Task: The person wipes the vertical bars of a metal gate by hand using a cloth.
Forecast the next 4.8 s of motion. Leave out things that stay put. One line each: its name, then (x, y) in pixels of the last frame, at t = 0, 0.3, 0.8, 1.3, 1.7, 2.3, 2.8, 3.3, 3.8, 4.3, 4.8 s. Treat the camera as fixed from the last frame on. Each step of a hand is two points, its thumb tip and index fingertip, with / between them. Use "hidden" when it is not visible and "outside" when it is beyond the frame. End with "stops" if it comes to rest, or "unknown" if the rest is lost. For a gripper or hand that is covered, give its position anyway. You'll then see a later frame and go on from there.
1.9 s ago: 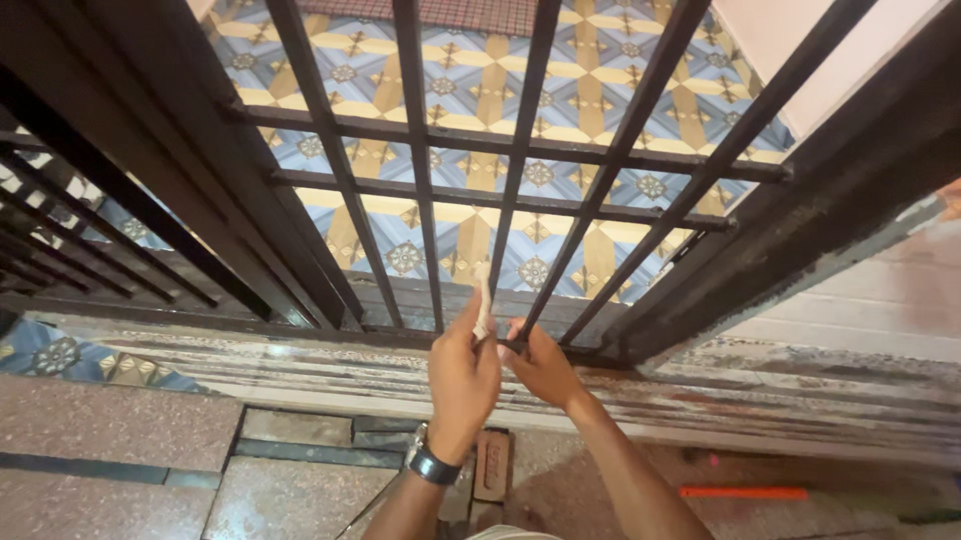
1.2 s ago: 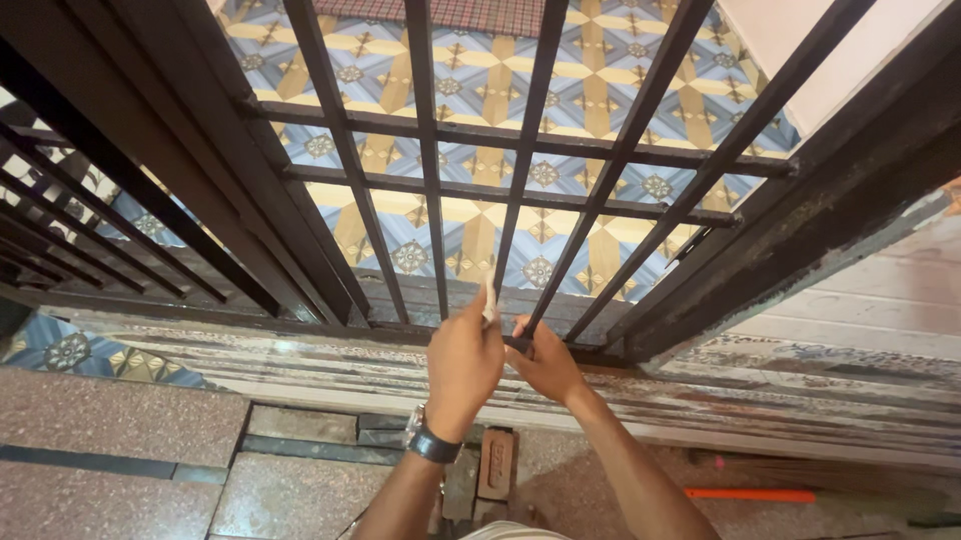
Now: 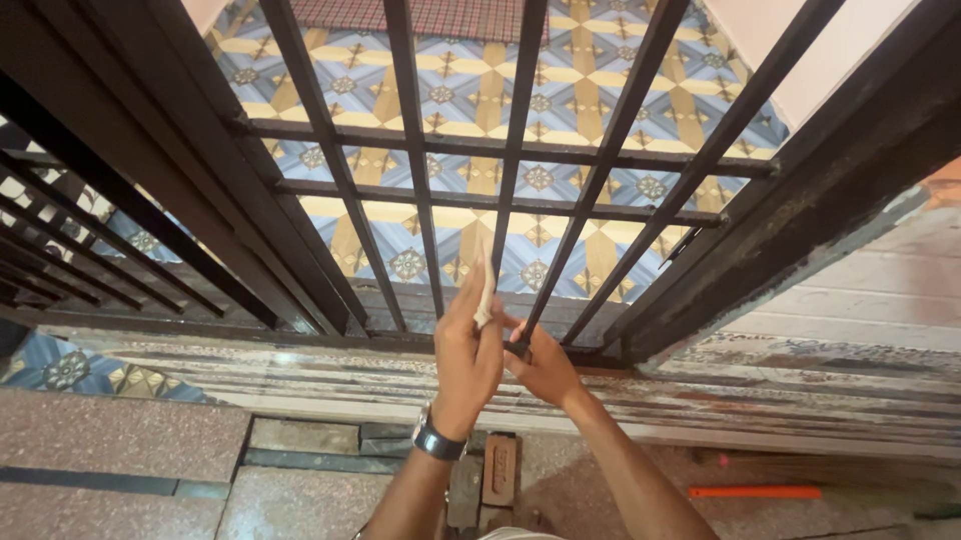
small off-white cloth: (485, 294) (480, 298) (477, 292) (480, 287) (486, 288) (490, 300) (480, 296) (467, 241) (508, 226) (500, 216) (487, 201)
left hand: (494, 300)/(486, 257) (487, 302)/(484, 264) (493, 287)/(497, 253) (495, 282)/(502, 254) (498, 291)/(481, 247) (504, 303)/(479, 260) (492, 294)/(480, 253) (483, 254)/(462, 211) (515, 249)/(495, 196) (515, 221)/(486, 158) (497, 199)/(488, 146)
right hand: (501, 353)/(516, 342) (501, 357)/(513, 339) (502, 357)/(514, 341) (499, 353)/(507, 337) (500, 357)/(509, 335) (498, 345)/(501, 334) (498, 352)/(506, 335) (497, 354)/(509, 335) (502, 356)/(507, 321) (498, 348)/(506, 311) (502, 349)/(517, 337)

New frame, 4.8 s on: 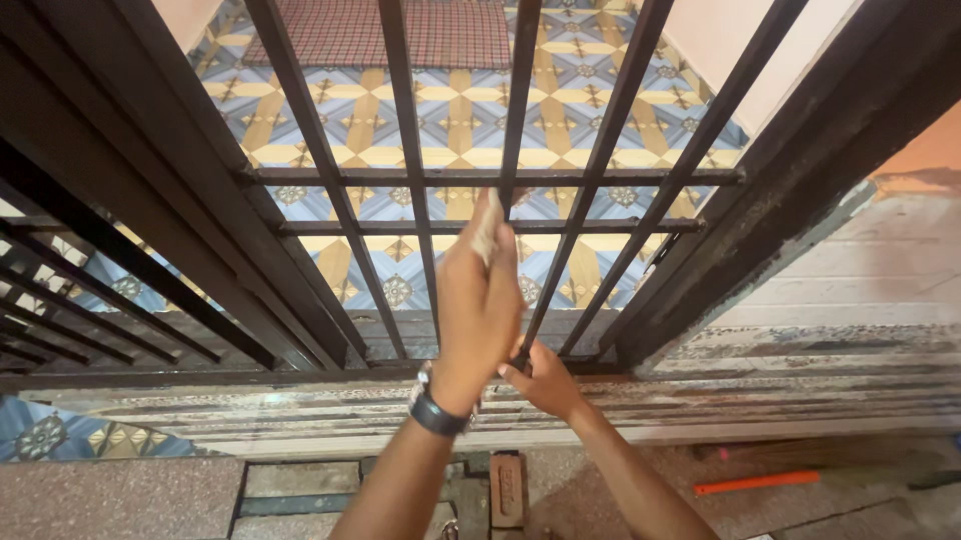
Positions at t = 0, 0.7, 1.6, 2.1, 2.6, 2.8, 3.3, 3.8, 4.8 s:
small off-white cloth: (486, 229) (487, 241) (483, 244) (500, 246) (540, 267) (504, 232) (448, 296) (489, 292) (486, 226)
left hand: (497, 227)/(482, 177) (502, 246)/(477, 188) (491, 246)/(479, 182) (508, 252)/(484, 200) (544, 280)/(516, 230) (521, 230)/(493, 186) (457, 306)/(464, 268) (499, 298)/(478, 256) (505, 227)/(493, 215)
right hand: (502, 369)/(515, 355) (492, 364)/(500, 322) (497, 343)/(508, 321) (504, 333)/(498, 314) (496, 340)/(491, 327) (494, 334)/(494, 320) (497, 319)/(500, 341) (504, 325)/(503, 341) (500, 329)/(506, 347)

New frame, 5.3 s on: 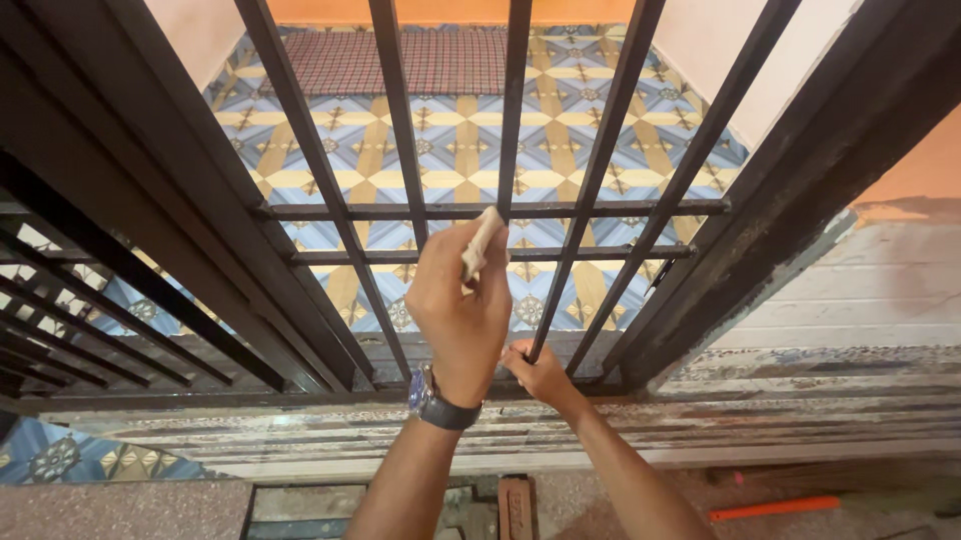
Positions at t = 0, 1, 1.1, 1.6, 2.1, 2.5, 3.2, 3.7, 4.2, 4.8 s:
small off-white cloth: (480, 245) (502, 210) (506, 217) (515, 199) (515, 229) (499, 266) (493, 256) (499, 283) (486, 343) (485, 361)
left hand: (496, 240)/(484, 225) (494, 222)/(502, 190) (493, 226)/(505, 193) (507, 210)/(517, 182) (491, 249)/(508, 219) (486, 298)/(496, 258) (505, 260)/(489, 216) (512, 290)/(496, 243) (496, 339)/(479, 305) (490, 366)/(482, 339)
right hand: (501, 351)/(516, 374) (501, 350)/(524, 373) (501, 351)/(525, 374) (500, 350)/(527, 371) (500, 351)/(523, 370) (503, 352)/(518, 371) (502, 354)/(504, 362) (505, 351)/(504, 359) (505, 354)/(518, 372) (502, 351)/(516, 375)

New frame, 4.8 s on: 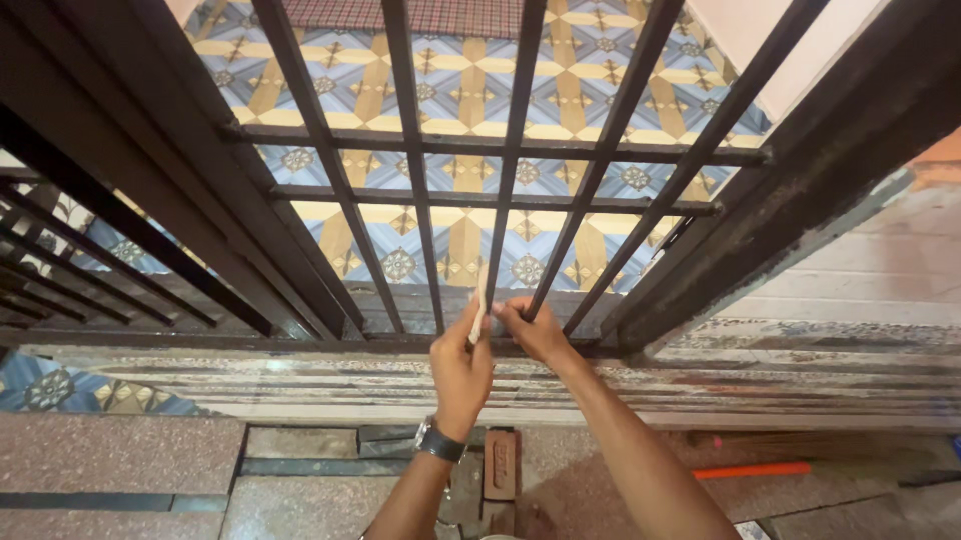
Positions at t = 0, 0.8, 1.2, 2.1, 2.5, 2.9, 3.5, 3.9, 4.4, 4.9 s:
small off-white cloth: (479, 314) (474, 340) (442, 335) (462, 314) stops
left hand: (484, 319)/(478, 291) (464, 378)/(478, 338) (441, 366)/(446, 330) (460, 349)/(471, 307) (457, 347)/(468, 304) (458, 354)/(470, 310) (462, 341)/(472, 301) (460, 348)/(471, 306) stops

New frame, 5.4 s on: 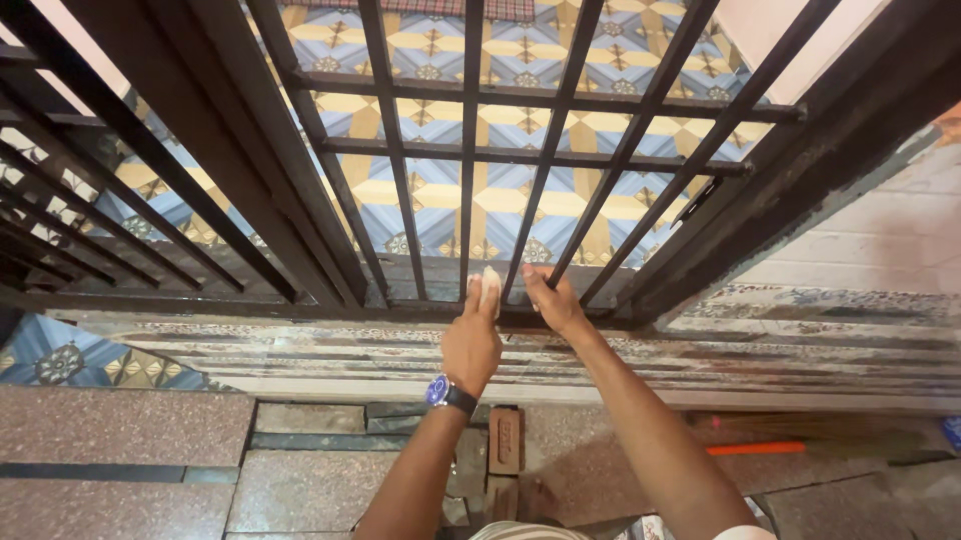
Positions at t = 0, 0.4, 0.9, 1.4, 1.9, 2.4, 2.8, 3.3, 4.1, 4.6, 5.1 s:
small off-white cloth: (488, 287) (490, 294) (444, 261) (495, 153) (504, 150) (507, 152) (505, 148) (428, 184) (525, 92) (520, 105) (524, 100)
left hand: (485, 326)/(491, 280) (491, 319)/(494, 284) (451, 295)/(437, 252) (500, 195)/(509, 134) (516, 184)/(526, 133) (510, 222)/(519, 148) (496, 222)/(518, 149) (454, 221)/(456, 165) (528, 133)/(548, 61) (529, 141)/(541, 68) (520, 171)/(538, 95)

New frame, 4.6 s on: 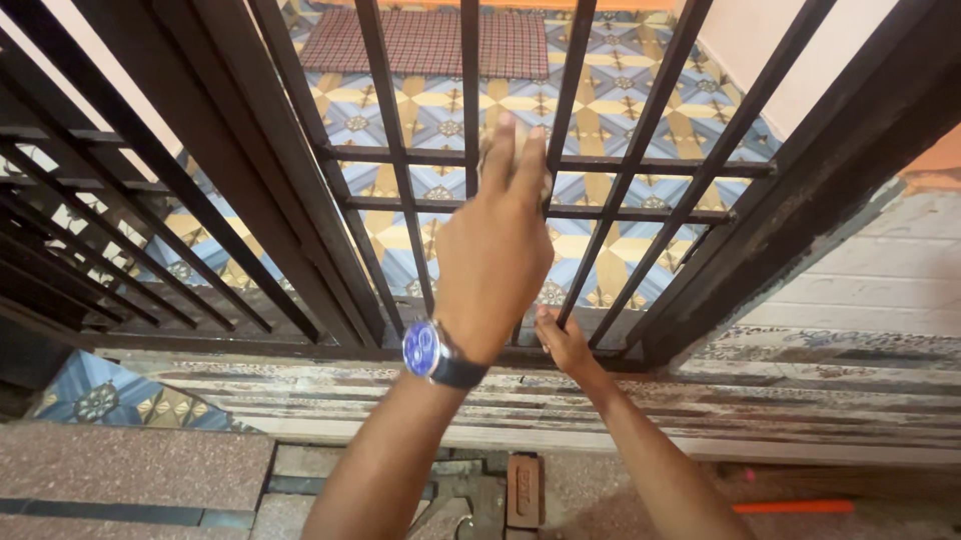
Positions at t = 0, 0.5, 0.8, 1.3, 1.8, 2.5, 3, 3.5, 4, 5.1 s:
small off-white cloth: (515, 165) (520, 160) (516, 193) (491, 396) (508, 364) (495, 333) (488, 347) (494, 332) (493, 333) (492, 310)
left hand: (524, 196)/(533, 133) (518, 221)/(532, 155) (509, 243)/(528, 183) (471, 385)/(478, 383) (414, 354)/(376, 327) (401, 270)/(411, 296) (408, 278)/(413, 301) (408, 276)/(413, 297) (419, 280)/(414, 305) (413, 284)/(405, 310)
right hand: (543, 309)/(546, 334) (543, 307)/(548, 335) (541, 309)/(546, 337) (534, 388)/(550, 350) (516, 371)/(512, 345) (505, 341)/(501, 324) (480, 354)/(494, 325) (486, 346)/(499, 319) (483, 351)/(496, 326) (479, 326)/(500, 298)

